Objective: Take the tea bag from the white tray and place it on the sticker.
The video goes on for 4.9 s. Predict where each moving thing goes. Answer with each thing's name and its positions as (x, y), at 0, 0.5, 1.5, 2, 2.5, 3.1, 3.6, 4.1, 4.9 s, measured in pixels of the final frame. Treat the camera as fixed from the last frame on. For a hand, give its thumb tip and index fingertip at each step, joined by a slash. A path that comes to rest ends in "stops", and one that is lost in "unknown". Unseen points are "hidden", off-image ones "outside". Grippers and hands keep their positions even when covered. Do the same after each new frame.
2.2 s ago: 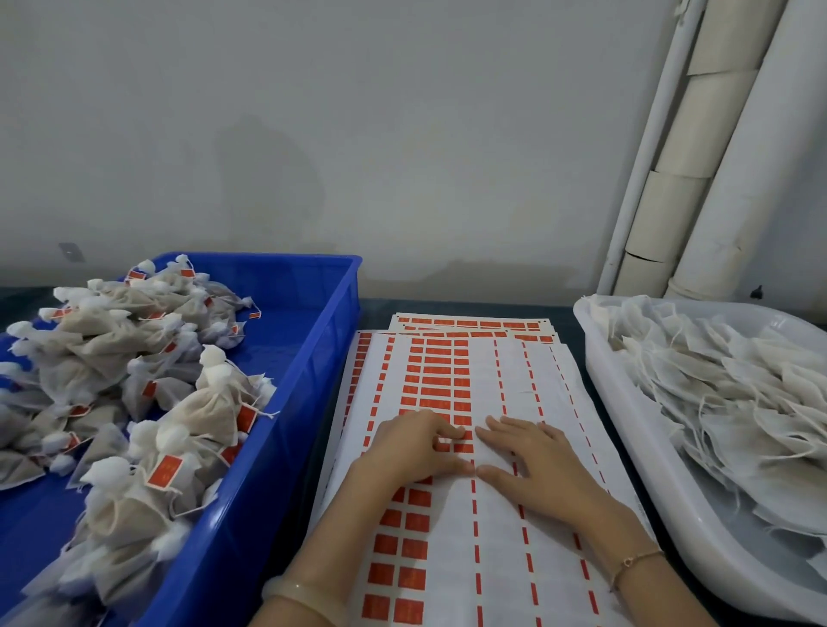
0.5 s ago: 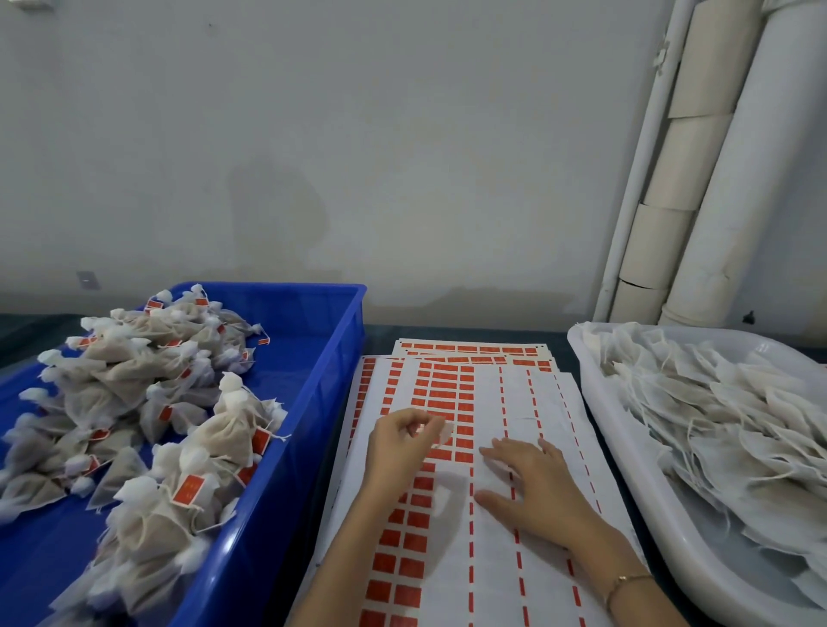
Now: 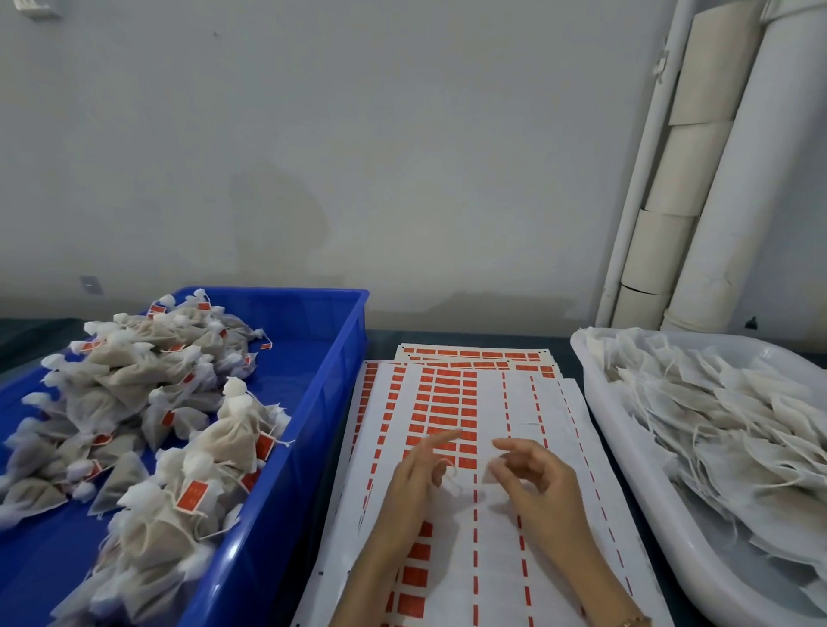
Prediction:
white drawstring tea bag: hidden (447, 479) (444, 499) (436, 488) (434, 484) (432, 483) (434, 487) (425, 484) (422, 481)
red sticker label: (454, 456) (471, 478) (483, 483) (480, 483) (475, 473) (475, 469) (478, 477) (470, 482) (465, 478)
right hand: (488, 462)/(492, 443) (479, 454)/(450, 487) (482, 468)/(480, 471) (482, 467)/(480, 470) (482, 465)/(481, 456) (482, 475)/(482, 472) (481, 472)/(481, 465) (481, 483)/(477, 462) (479, 494)/(465, 492)

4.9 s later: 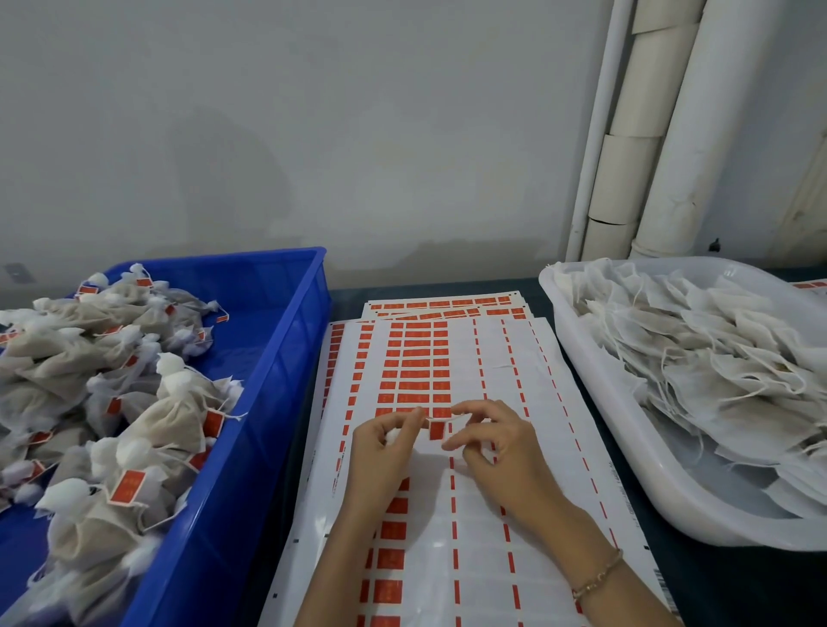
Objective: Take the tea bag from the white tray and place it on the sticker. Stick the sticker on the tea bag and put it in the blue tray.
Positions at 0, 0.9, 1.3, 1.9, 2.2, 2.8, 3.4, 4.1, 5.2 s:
white drawstring tea bag: (393, 437) (406, 465) (416, 473) (130, 421) (145, 462) (166, 463) stops
red sticker label: (437, 429) (451, 428) (453, 425) (125, 430) (165, 466) (148, 501) stops
white drawstring tea bag: hidden hidden hidden hidden hidden hidden outside outside (439, 463)
left hand: (422, 408)/(430, 418) (410, 425)/(414, 409) (442, 468)/(425, 456) (137, 399)/(138, 411) (140, 452)/(120, 421) (560, 375)/(574, 375) outside outside (439, 422)/(438, 406)
right hand: (454, 442)/(439, 443) (455, 423)/(453, 417) (459, 412)/(454, 414) (135, 442)/(135, 407) (172, 464)/(161, 449) (545, 409)/(522, 404) outside outside (444, 430)/(435, 424)

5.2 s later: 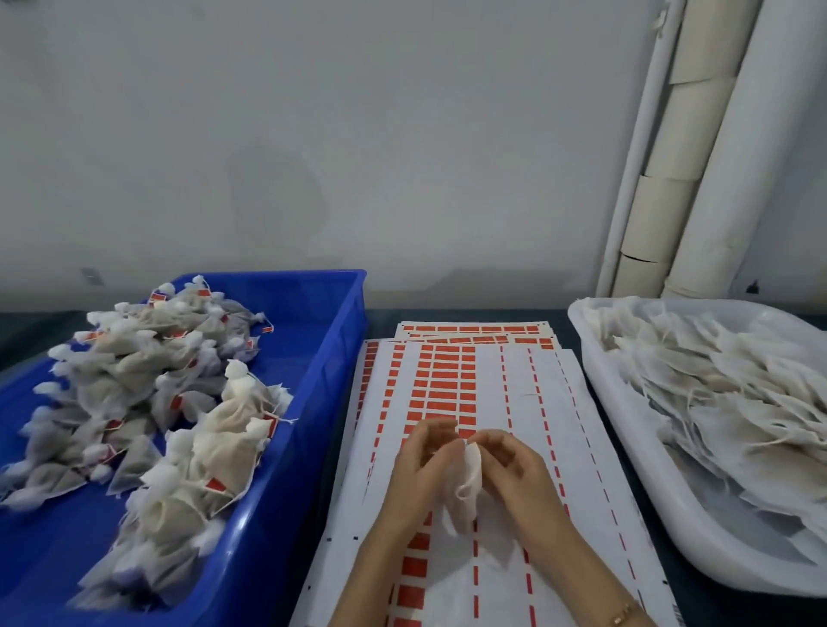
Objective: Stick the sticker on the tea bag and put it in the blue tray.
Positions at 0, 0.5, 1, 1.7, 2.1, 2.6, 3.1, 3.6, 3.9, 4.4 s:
white drawstring tea bag: (464, 481) (455, 457) (445, 482) (447, 487) (449, 484) (456, 484) (478, 482) (435, 449) (439, 442) (459, 460)
left hand: (466, 441)/(465, 427) (444, 431)/(445, 437) (468, 448)/(466, 447) (464, 444)/(458, 444) (455, 432)/(452, 417) (470, 432)/(463, 422) (488, 470)/(500, 471) (432, 439)/(442, 431) (444, 438)/(454, 433) (472, 466)/(474, 446)
right hand: (469, 450)/(462, 443) (479, 443)/(484, 430) (475, 455)/(471, 445) (485, 450)/(485, 447) (490, 445)/(492, 446) (514, 438)/(514, 442) (546, 419)/(533, 413) (505, 442)/(503, 447) (470, 462)/(470, 464) (460, 466)/(459, 469)

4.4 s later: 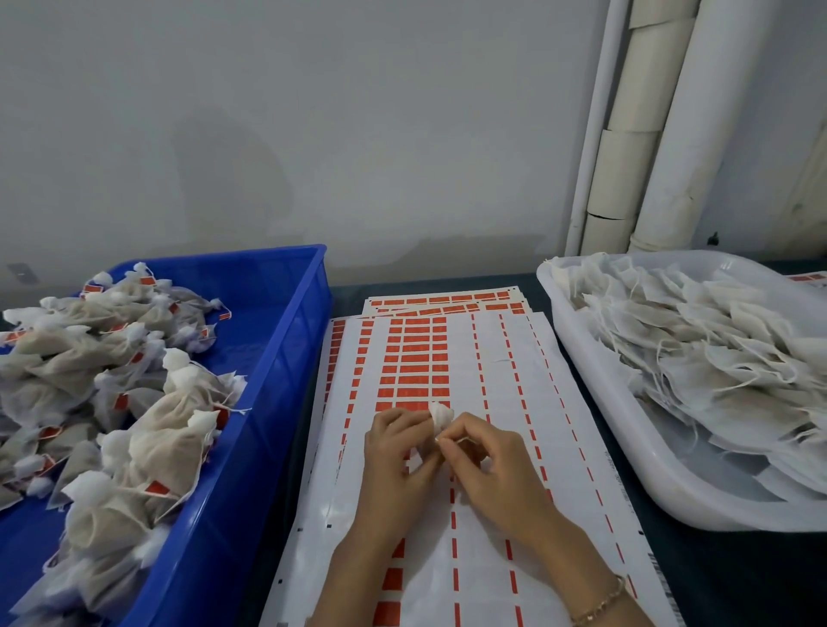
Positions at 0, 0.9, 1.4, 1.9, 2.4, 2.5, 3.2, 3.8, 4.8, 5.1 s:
white drawstring tea bag: (432, 433) (434, 439) (432, 442) (445, 449) (439, 485) (435, 481) (435, 483) (454, 456) (428, 440) (436, 445)
left hand: (447, 437)/(447, 417) (423, 420)/(426, 413) (422, 415)/(432, 416) (431, 425)/(439, 418) stops
right hand: (433, 439)/(432, 442) (439, 425)/(445, 417) (452, 431)/(453, 429) (451, 431)/(454, 413) (440, 445)/(443, 421) (439, 441)/(437, 419) (438, 438)/(439, 421) (498, 398)/(497, 390) (445, 423)/(445, 406) (447, 425)/(451, 413)

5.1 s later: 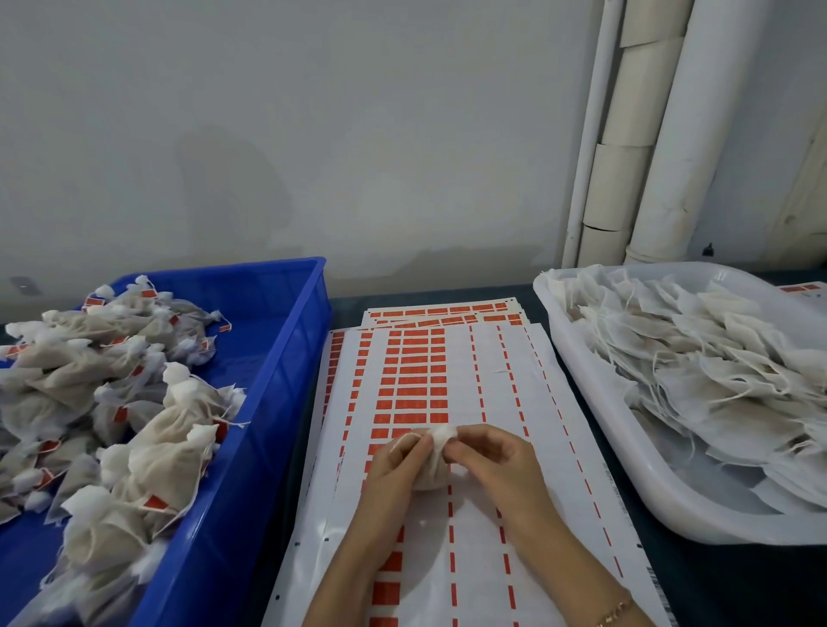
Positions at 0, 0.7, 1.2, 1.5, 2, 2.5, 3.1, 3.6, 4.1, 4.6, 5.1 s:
white drawstring tea bag: (434, 458) (430, 459) (426, 469) (427, 477) (430, 462) (416, 458) hidden hidden hidden hidden hidden
left hand: (434, 448)/(434, 435) (429, 436)/(432, 435) (430, 441)/(436, 437) (441, 450)/(447, 444) (450, 447)/(445, 431) (430, 430)/(434, 434) (428, 396)/(439, 381) (423, 413)/(434, 386) (448, 428)/(439, 401) (449, 429)/(442, 408) (453, 429)/(447, 413)
right hand: (445, 438)/(449, 426) (446, 458)/(445, 440) (438, 460)/(441, 441) (431, 466)/(432, 448) (441, 445)/(447, 438) (468, 431)/(472, 434) (442, 431)/(445, 386) (445, 438)/(445, 393) (446, 437)/(448, 392) (447, 438)/(451, 392) (452, 432)/(452, 419)

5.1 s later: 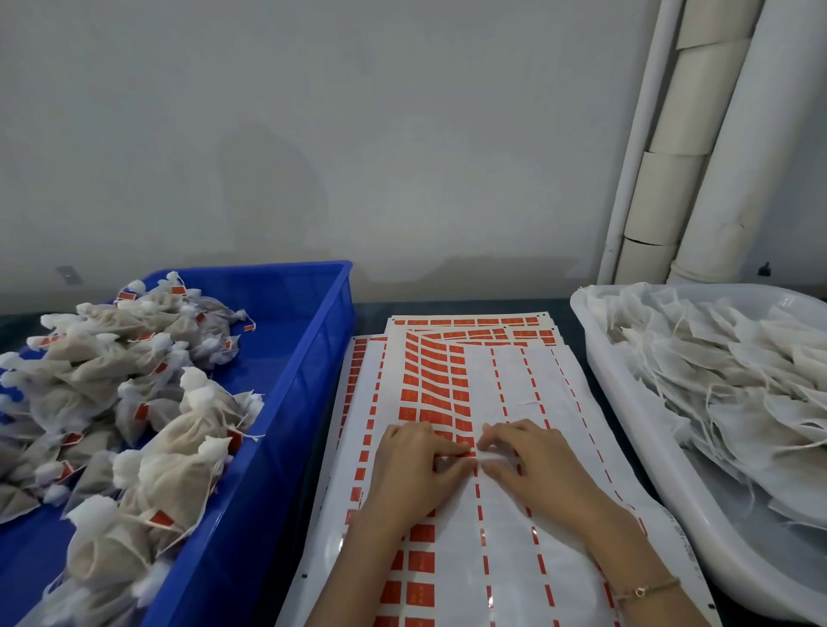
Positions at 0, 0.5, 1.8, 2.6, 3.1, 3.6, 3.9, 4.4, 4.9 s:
white drawstring tea bag: hidden hidden (432, 454) (429, 441) (463, 462) (450, 451) (450, 452) (434, 442) (436, 443)
red sticker label: (460, 451) (458, 445) (485, 422) (502, 403) (504, 423) (494, 434) (495, 439) (477, 426) (478, 427)
left hand: (477, 453)/(470, 435) (469, 442)/(466, 441) (436, 413)/(454, 397) (458, 424)/(457, 421) (502, 457)/(504, 457) (486, 439)/(486, 439) (485, 437)/(488, 439) (467, 420)/(467, 431) (469, 420)/(467, 435)
right hand: (476, 457)/(476, 442) (476, 456)/(477, 442) (483, 414)/(481, 405) (508, 398)/(469, 435) (495, 418)/(502, 411) (481, 432)/(485, 421) (480, 436)/(485, 423) (486, 429)/(483, 414) (485, 427)/(482, 430)

